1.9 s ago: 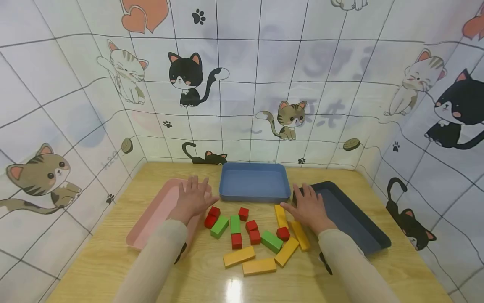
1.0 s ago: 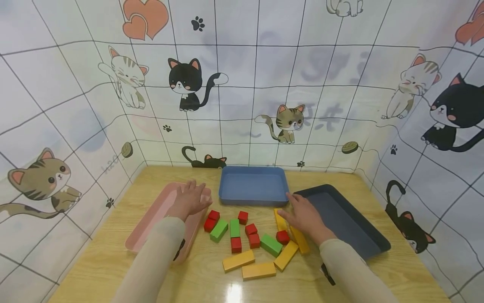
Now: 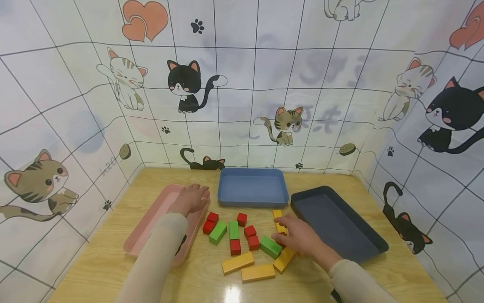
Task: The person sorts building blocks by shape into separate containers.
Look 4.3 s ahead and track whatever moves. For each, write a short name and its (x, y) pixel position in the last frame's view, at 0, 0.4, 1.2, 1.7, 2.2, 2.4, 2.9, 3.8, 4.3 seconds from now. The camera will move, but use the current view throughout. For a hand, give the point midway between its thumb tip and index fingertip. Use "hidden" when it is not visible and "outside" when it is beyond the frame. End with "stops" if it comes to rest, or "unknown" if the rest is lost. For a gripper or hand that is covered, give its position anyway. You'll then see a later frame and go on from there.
green rectangular block: (270, 247) (270, 247) (270, 247) (269, 247) (270, 246) (269, 239) (270, 208) (256, 189) (243, 196)
right hand: (276, 230) (276, 246) (277, 253) (277, 252) (278, 249) (277, 240) (277, 210) (262, 188) (254, 186)

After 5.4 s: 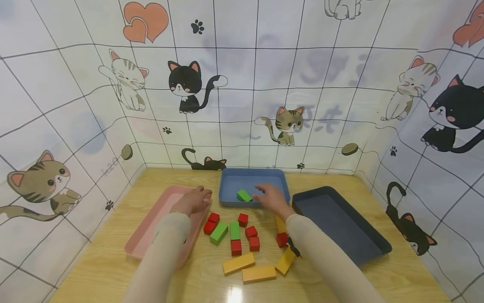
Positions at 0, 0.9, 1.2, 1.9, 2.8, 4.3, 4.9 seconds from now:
green rectangular block: (219, 233) (219, 233) (219, 233) (219, 233) (219, 233) (223, 216) (249, 188)
right hand: (256, 191) (247, 199) (240, 206) (227, 224) (224, 229) (229, 214) (253, 188)

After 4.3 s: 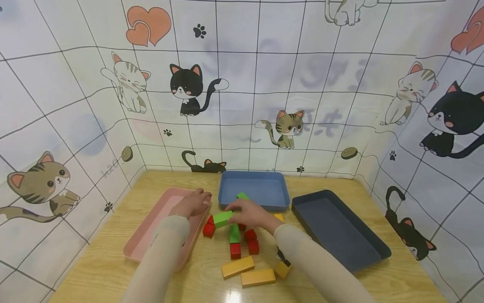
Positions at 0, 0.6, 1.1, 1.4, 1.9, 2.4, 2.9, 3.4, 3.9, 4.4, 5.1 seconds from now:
green rectangular block: (223, 219) (249, 191) (263, 186) (260, 199) stops
right hand: (229, 217) (253, 191) (269, 187) (269, 184) (268, 186) (267, 189) (264, 194) (251, 210) (237, 231) (237, 236) (235, 235)

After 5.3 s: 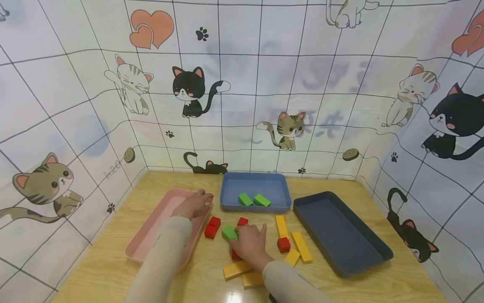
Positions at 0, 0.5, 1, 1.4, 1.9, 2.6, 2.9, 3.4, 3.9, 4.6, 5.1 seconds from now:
green rectangular block: (230, 235) (230, 232) (242, 211) (262, 197) (275, 191) (267, 194) stops
right hand: (236, 236) (235, 233) (247, 211) (266, 197) (281, 189) (279, 189) (282, 188) (283, 190) (285, 211) (287, 241) (286, 245)

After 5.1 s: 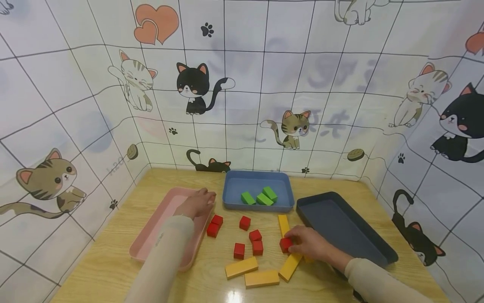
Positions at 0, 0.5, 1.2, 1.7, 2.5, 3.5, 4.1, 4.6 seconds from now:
red cube block: (286, 245) (282, 240) (283, 220) (291, 210) (308, 190) (307, 205) stops
right hand: (289, 245) (284, 240) (286, 221) (294, 210) (312, 189) (314, 201) (314, 198) (303, 193)

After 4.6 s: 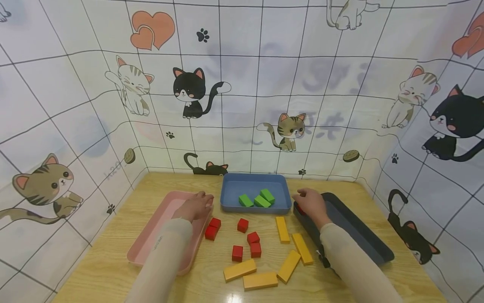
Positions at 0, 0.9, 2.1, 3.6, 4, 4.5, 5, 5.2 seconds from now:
red cube block: (253, 238) (253, 238) (253, 238) (257, 229) (266, 214) (289, 200) (313, 194) (316, 195)
right hand: (299, 194) (264, 212) (256, 236) (260, 230) (270, 213) (294, 199) (318, 194) (322, 196)

